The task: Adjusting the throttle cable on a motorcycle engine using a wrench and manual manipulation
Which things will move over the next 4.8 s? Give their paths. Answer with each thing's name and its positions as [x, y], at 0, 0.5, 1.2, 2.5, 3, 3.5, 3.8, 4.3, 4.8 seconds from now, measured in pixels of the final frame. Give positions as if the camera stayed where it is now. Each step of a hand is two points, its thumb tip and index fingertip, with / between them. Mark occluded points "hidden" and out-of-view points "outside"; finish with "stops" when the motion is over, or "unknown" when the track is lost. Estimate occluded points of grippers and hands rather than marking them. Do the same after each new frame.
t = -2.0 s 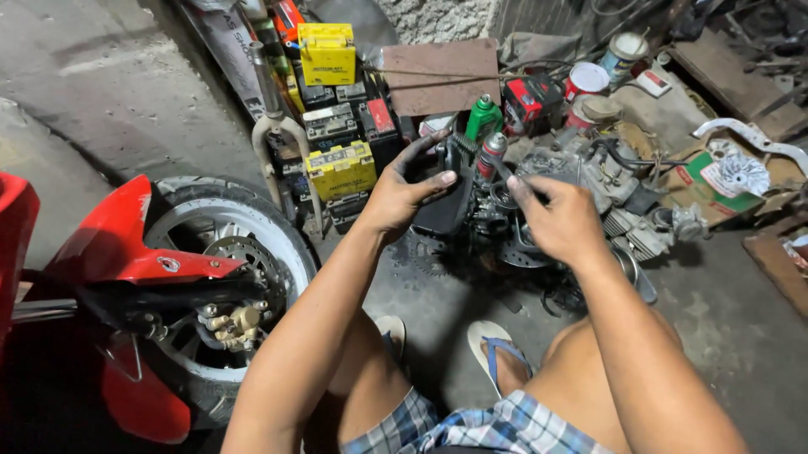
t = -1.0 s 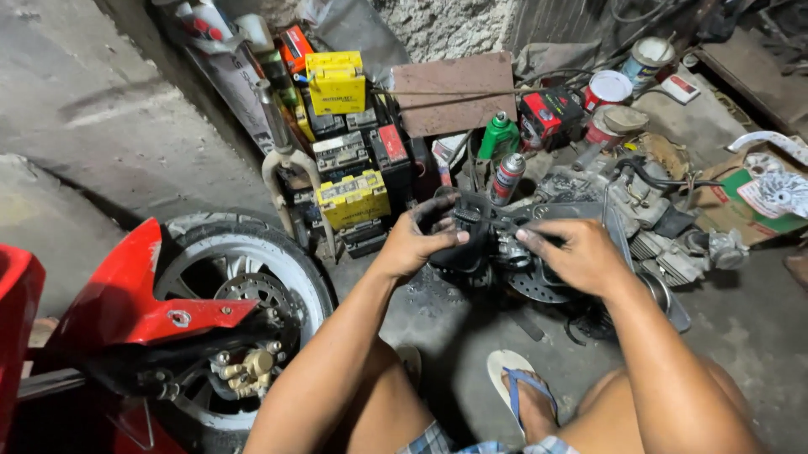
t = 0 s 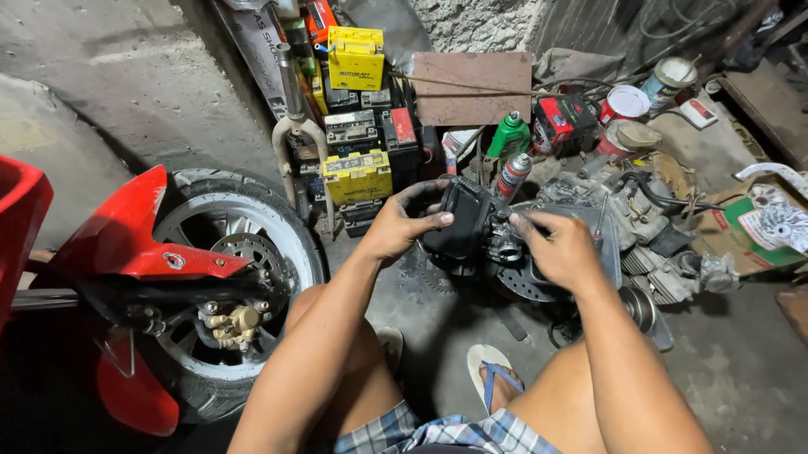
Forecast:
round black carburetor cap: [449, 202] [448, 197] [449, 195] [440, 196] [447, 199] [446, 193] [446, 194] [442, 193] [442, 187]
dirty toothbrush: [499, 207] [501, 208] [502, 206] [492, 216] [482, 226] [485, 220] [485, 220] [484, 220] [491, 211]
left hand: [456, 220]/[447, 184] [457, 215]/[447, 181] [457, 215]/[448, 173] [453, 202]/[444, 179] [434, 184]/[437, 180] [427, 180]/[433, 175] [426, 181]/[434, 176] [426, 180]/[432, 176] [439, 189]/[432, 181]
right hand: [519, 222]/[515, 220] [521, 221]/[518, 220] [518, 223]/[512, 222] [511, 229]/[507, 228] [501, 236]/[497, 232] [497, 233]/[494, 229] [500, 234]/[497, 230] [500, 236]/[499, 233] [502, 224]/[498, 223]

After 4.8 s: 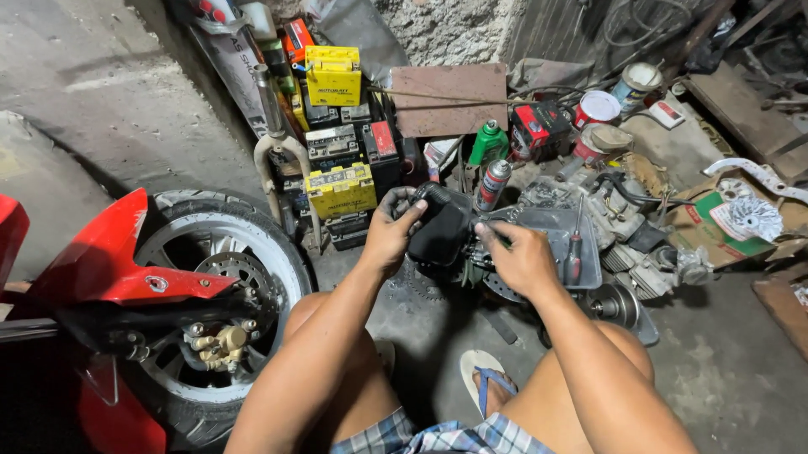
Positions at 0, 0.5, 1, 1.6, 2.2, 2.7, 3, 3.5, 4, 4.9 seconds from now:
left hand: [423, 200]/[417, 193] [434, 207]/[423, 202] [427, 201]/[420, 195] [430, 208]/[427, 205] [432, 209]/[419, 188] [443, 220]/[425, 185] stops

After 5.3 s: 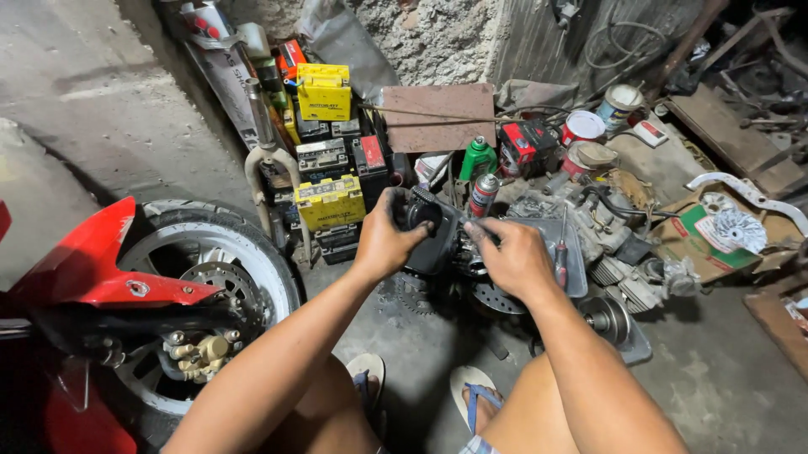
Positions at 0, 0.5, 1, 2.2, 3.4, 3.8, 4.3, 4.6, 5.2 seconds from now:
round black carburetor cap: [420, 213] [416, 195] [402, 196] [417, 192] [424, 185] stops
dirty toothbrush: [462, 218] [459, 210] [449, 215] [476, 201] [470, 204] [473, 196] [465, 195] stops
left hand: [432, 227]/[411, 200] [428, 211]/[406, 188] [418, 208]/[399, 178] [430, 200]/[416, 180] [434, 196]/[420, 167] [434, 195]/[417, 172] [431, 196]/[408, 162] [431, 199]/[412, 160] [430, 193]/[409, 170]
right hand: [474, 231]/[475, 230] [473, 221]/[471, 223] [469, 225]/[465, 225] [488, 214]/[491, 207] [489, 216]/[486, 215] [489, 213]/[492, 209] stops

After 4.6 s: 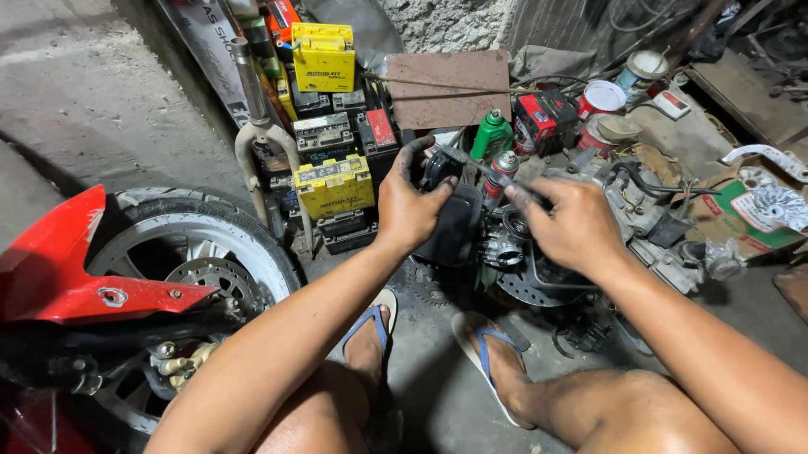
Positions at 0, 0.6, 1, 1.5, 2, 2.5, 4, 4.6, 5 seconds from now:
round black carburetor cap: [441, 166] [438, 168] [445, 166] [441, 165] [430, 168] [425, 181] [442, 173] [454, 177] [441, 164]
dirty toothbrush: [496, 178] [498, 183] [495, 201] [504, 180] [502, 181] [490, 251] [504, 206] [508, 209] [497, 209]
left hand: [455, 184]/[432, 140] [452, 178]/[428, 152] [425, 159]/[423, 150] [417, 156]/[419, 146] [407, 156]/[417, 143] [421, 145]/[417, 155] [460, 189]/[444, 151] [460, 190]/[456, 164] [446, 175]/[435, 153]
right hand: [517, 195]/[519, 192] [518, 200]/[519, 194] [522, 209]/[514, 208] [524, 195]/[527, 189] [530, 216]/[538, 191] [508, 261]/[511, 248] [535, 220]/[540, 212] [536, 213]/[533, 216] [517, 226]/[516, 220]

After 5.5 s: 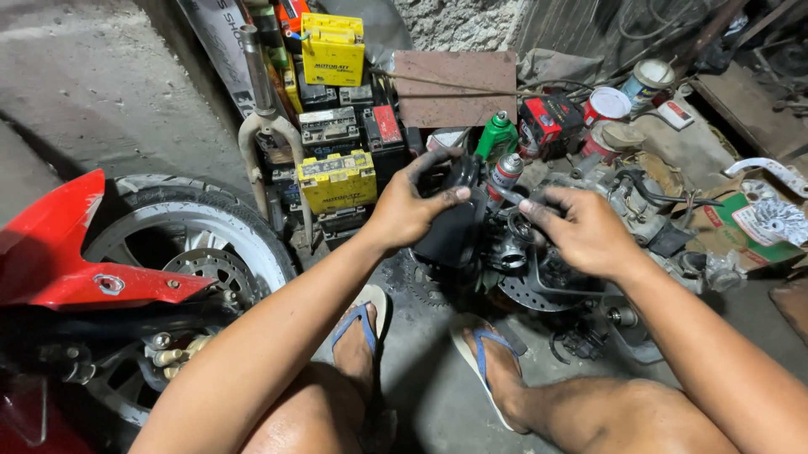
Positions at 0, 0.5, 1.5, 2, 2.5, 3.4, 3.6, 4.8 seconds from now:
round black carburetor cap: [460, 174] [455, 182] [441, 170] [439, 165] [435, 163] [431, 152] [428, 154] [431, 159]
dirty toothbrush: [513, 197] [512, 206] [498, 189] [502, 191] [492, 197] [496, 198] [496, 190] [498, 182]
left hand: [474, 195]/[460, 151] [475, 200]/[462, 157] [434, 149]/[437, 161] [453, 163]/[439, 155] [417, 145]/[424, 153] [446, 157]/[429, 135] [431, 145]/[423, 137] [444, 152]/[428, 139]
right hand: [531, 212]/[530, 226] [529, 223]/[520, 219] [527, 213]/[517, 201] [522, 208]/[512, 194] [515, 213]/[506, 199] [519, 218]/[510, 205] [521, 213]/[515, 199] [518, 204]/[508, 191]

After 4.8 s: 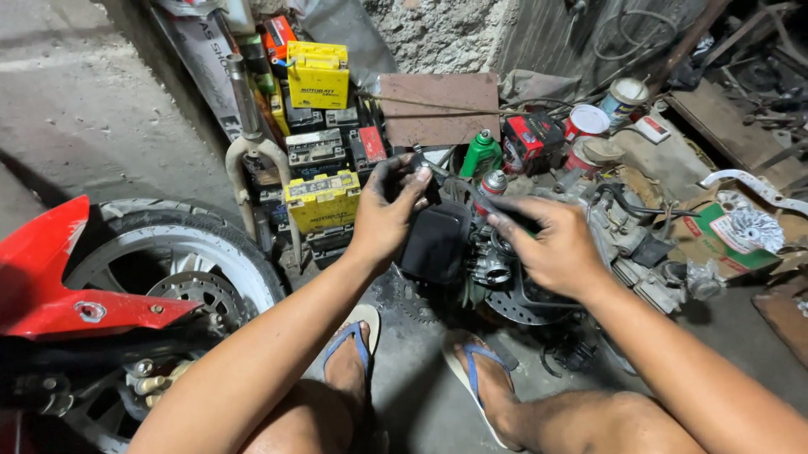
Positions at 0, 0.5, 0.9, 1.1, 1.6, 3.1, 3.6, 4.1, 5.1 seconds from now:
round black carburetor cap: [415, 178] [413, 174] [428, 180] [424, 178] [421, 187] [414, 179] [429, 188] [426, 189] [459, 216]
dirty toothbrush: [480, 199] [474, 208] [491, 197] [486, 212] [483, 199] [465, 236] [440, 242] [429, 258] [435, 276]
left hand: [428, 171]/[413, 158] [400, 159]/[411, 163] [415, 167]/[424, 169] [407, 169]/[415, 168] [405, 165]/[421, 168] [435, 190]/[412, 157] [442, 206]/[418, 166] [442, 207]/[418, 170] [470, 230]/[449, 204]
right hand: [500, 220]/[490, 208] [497, 226]/[490, 213] [508, 219]/[503, 203] [511, 232]/[501, 218] [508, 222]/[504, 211] [483, 253]/[483, 232] [443, 274]/[452, 264] [432, 286]/[448, 268] [520, 261]/[523, 215]

